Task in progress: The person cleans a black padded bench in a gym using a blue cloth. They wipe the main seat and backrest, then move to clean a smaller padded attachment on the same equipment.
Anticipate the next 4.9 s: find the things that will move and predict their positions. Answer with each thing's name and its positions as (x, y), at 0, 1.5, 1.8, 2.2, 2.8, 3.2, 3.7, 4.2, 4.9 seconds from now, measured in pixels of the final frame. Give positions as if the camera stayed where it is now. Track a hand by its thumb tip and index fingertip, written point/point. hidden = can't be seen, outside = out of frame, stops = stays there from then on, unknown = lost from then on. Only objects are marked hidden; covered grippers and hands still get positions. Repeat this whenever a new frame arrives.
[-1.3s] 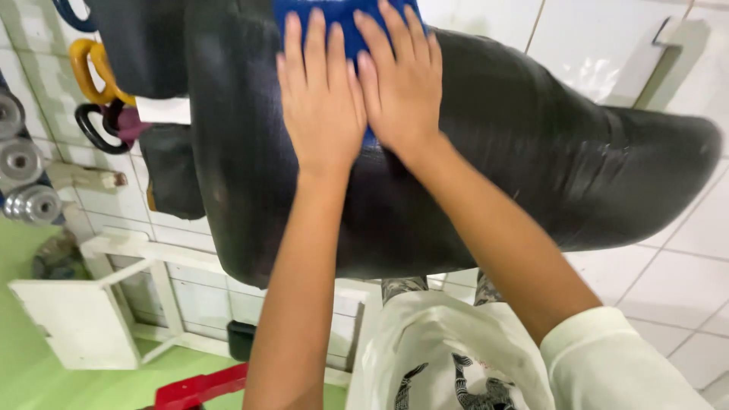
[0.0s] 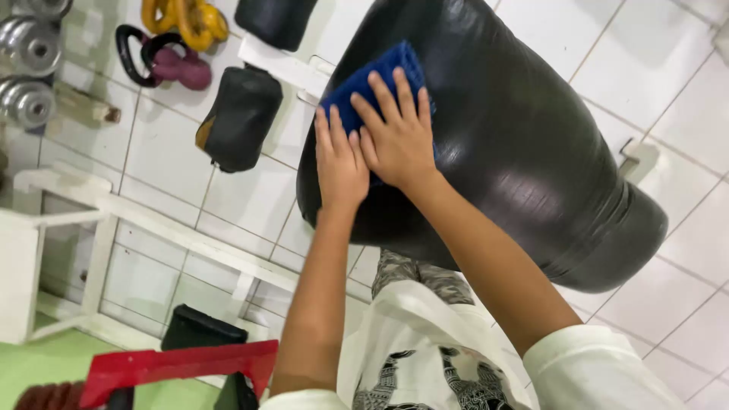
blue cloth: (374, 100) (355, 60) (368, 77) (393, 60) outside (384, 2) (328, 94) (177, 106) outside
left hand: (354, 135)/(334, 109) (347, 82)/(342, 67) (361, 106)/(344, 72) (384, 80)/(367, 43) (389, 6)/outside (368, 29)/(352, 12) (317, 105)/(302, 76) (144, 93)/(163, 55) outside
right hand: (359, 131)/(353, 99) (333, 63)/(347, 53) (371, 105)/(369, 71) (397, 83)/(393, 48) outside (365, 4)/outside (313, 94)/(316, 73) (223, 117)/(223, 113) (269, 15)/(308, 22)

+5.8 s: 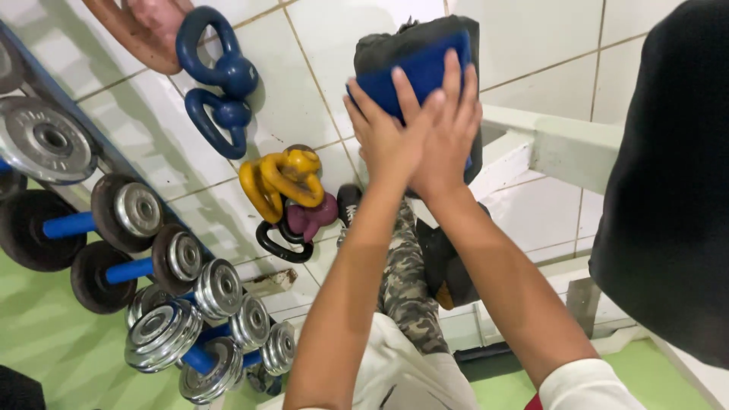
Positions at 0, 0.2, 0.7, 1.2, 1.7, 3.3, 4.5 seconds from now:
blue cloth: (412, 89) (382, 40) (424, 138) (452, 98) (436, 109) hidden (415, 150)
left hand: (441, 96)/(346, 83) (429, 36)/(336, 29) (451, 150)/(366, 128) (496, 131)/(456, 88) (376, 97)/(356, 81) (383, 83)/(357, 68) (383, 138)/(344, 123)
right hand: (384, 108)/(400, 71) (387, 61)/(396, 14) (401, 163)/(410, 130) (471, 112)/(486, 72) (411, 100)/(476, 31) unknown

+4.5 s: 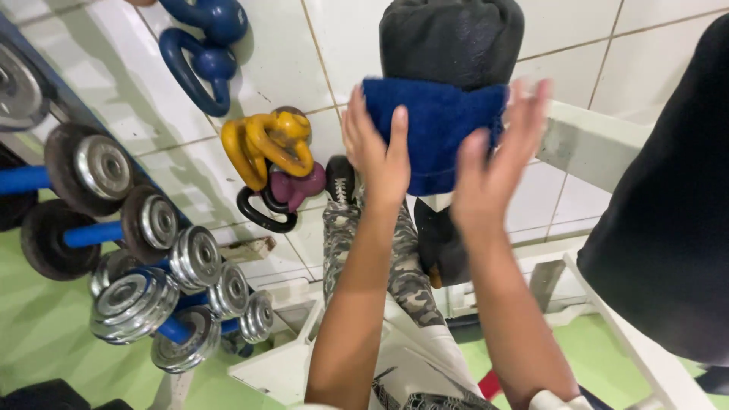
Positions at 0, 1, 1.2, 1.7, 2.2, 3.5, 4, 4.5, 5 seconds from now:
blue cloth: (433, 131) (395, 143) (412, 171) (425, 288) (488, 225) (478, 215) (481, 238) (504, 205) (496, 225)
left hand: (401, 113)/(356, 91) (384, 102)/(394, 94) (393, 144)/(386, 125) (421, 289)/(410, 252) (420, 232)/(402, 208) (409, 219)/(404, 192) (442, 215)/(399, 201) (409, 200)/(424, 181) (407, 217)/(408, 216)
right hand: (474, 136)/(514, 82) (419, 104)/(458, 49) (446, 107)/(476, 55) (415, 293)/(444, 260) (433, 260)/(494, 218) (457, 250)/(462, 211) (474, 231)/(484, 219) (501, 191)/(500, 181) (486, 225)/(499, 211)

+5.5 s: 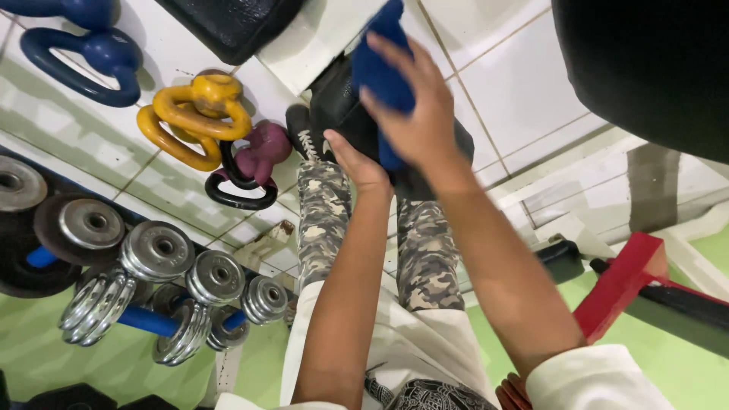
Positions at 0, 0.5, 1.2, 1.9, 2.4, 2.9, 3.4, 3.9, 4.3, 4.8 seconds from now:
blue cloth: (385, 82) (446, 127) (449, 211) (446, 244) (548, 408) outside outside hidden hidden hidden
left hand: (330, 123)/(339, 105) (321, 119)/(351, 96) (320, 136)/(350, 115) (458, 244)/(419, 212) outside/(576, 382) outside outside unknown
right hand: (365, 96)/(378, 45) (427, 111)/(434, 103) (465, 188)/(456, 201) (441, 240)/(460, 221) outside/(599, 375) outside outside unknown

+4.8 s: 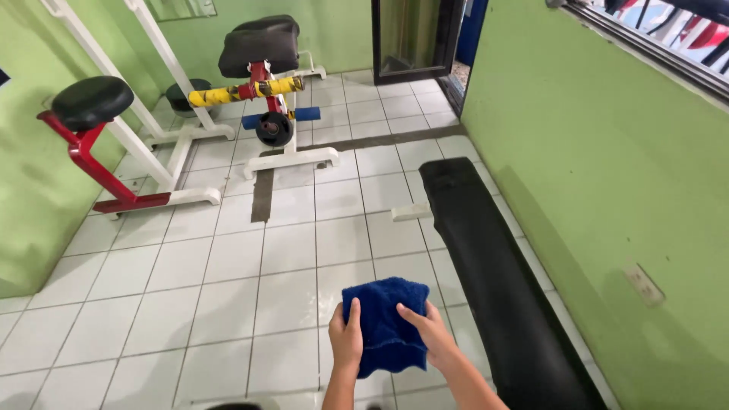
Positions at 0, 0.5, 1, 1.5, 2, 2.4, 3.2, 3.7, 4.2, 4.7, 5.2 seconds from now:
blue cloth: (386, 323) (361, 176) (341, 109) (303, 80) (330, 42) (327, 25) (280, 17) (277, 34) (278, 42) (276, 42) (269, 35)
left hand: (353, 297)/(362, 302) (342, 162)/(348, 169) (326, 100)/(327, 111) (292, 75)/(291, 83) (320, 38)/(321, 42) (317, 19)/(316, 27) (273, 18)/(272, 25) (273, 36)/(262, 34) (272, 44)/(263, 48) (290, 49)/(274, 46) (264, 39)/(263, 41)
right hand: (398, 303)/(397, 298) (369, 163)/(370, 165) (337, 95)/(344, 102) (302, 69)/(306, 74) (334, 32)/(336, 36) (327, 15)/(331, 21) (277, 9)/(277, 14) (274, 36)/(265, 31) (272, 42)/(264, 43) (288, 41)/(272, 39) (262, 29)/(258, 31)

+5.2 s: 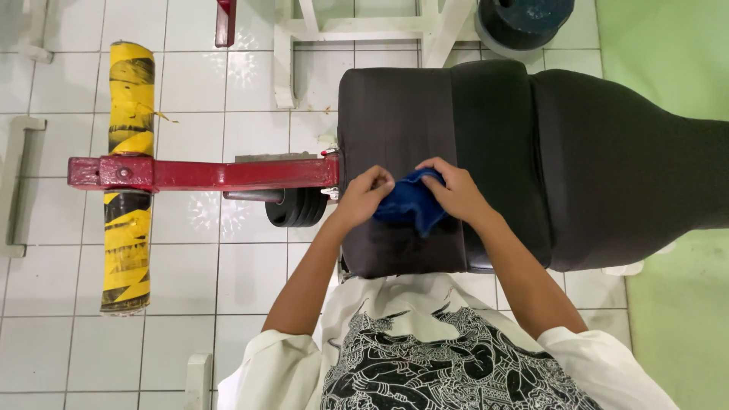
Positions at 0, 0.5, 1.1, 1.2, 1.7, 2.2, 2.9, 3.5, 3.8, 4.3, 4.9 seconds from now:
blue cloth: (410, 199) (415, 194) (406, 183) (409, 183) (438, 89) (437, 131) (405, 142) (409, 122) (399, 117) (432, 114) (423, 206)
left hand: (394, 186)/(393, 182) (410, 196)/(403, 164) (373, 204)/(389, 186) (372, 178)/(389, 158) (404, 87)/(415, 56) (395, 124)/(391, 96) (399, 123)/(387, 145) (317, 102)/(304, 115) (287, 88)/(267, 104) (316, 88)/(303, 95) (357, 265)/(359, 258)
right hand: (422, 179)/(416, 167) (429, 188)/(419, 169) (431, 190)/(424, 180) (438, 166)/(431, 153) (465, 73)/(466, 61) (480, 81)/(481, 87) (432, 133)/(440, 119) (502, 116)/(506, 101) (512, 147)/(513, 137) (558, 91)/(568, 86) (494, 255)/(500, 257)

